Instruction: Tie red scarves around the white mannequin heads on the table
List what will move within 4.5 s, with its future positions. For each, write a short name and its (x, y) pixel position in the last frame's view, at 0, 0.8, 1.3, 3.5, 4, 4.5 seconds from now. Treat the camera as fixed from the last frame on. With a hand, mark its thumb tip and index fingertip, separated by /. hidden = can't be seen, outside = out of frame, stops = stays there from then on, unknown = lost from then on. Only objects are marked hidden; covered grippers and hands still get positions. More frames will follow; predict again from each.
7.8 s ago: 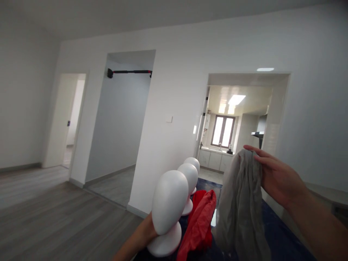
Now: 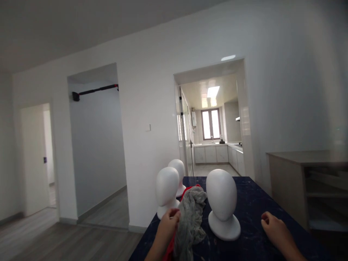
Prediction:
grey scarf: (190, 220) (197, 205) (198, 218) (188, 226) (218, 228) (215, 207)
left hand: (181, 215)/(182, 212) (191, 195)/(192, 193) (196, 199)/(195, 196) (183, 206)/(193, 204) (204, 228)/(213, 220) (204, 212)/(203, 203)
right hand: (264, 219)/(262, 220) (266, 219)/(263, 220) (250, 205)/(249, 202) (209, 215)/(193, 225) (215, 210)/(219, 228) (223, 204)/(227, 217)

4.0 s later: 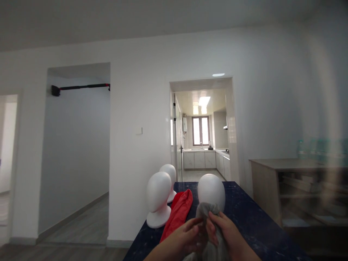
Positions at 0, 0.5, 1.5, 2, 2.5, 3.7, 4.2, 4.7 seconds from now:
grey scarf: (209, 228) (207, 209) (211, 171) (213, 176) (205, 160) (214, 178) (205, 170) (191, 214)
left hand: (197, 229)/(205, 222) (196, 215)/(195, 207) (196, 177)/(192, 175) (174, 163)/(178, 160) (199, 134)/(204, 129) unknown
right hand: (207, 211)/(211, 228) (215, 205)/(218, 216) (233, 173)/(229, 170) unknown

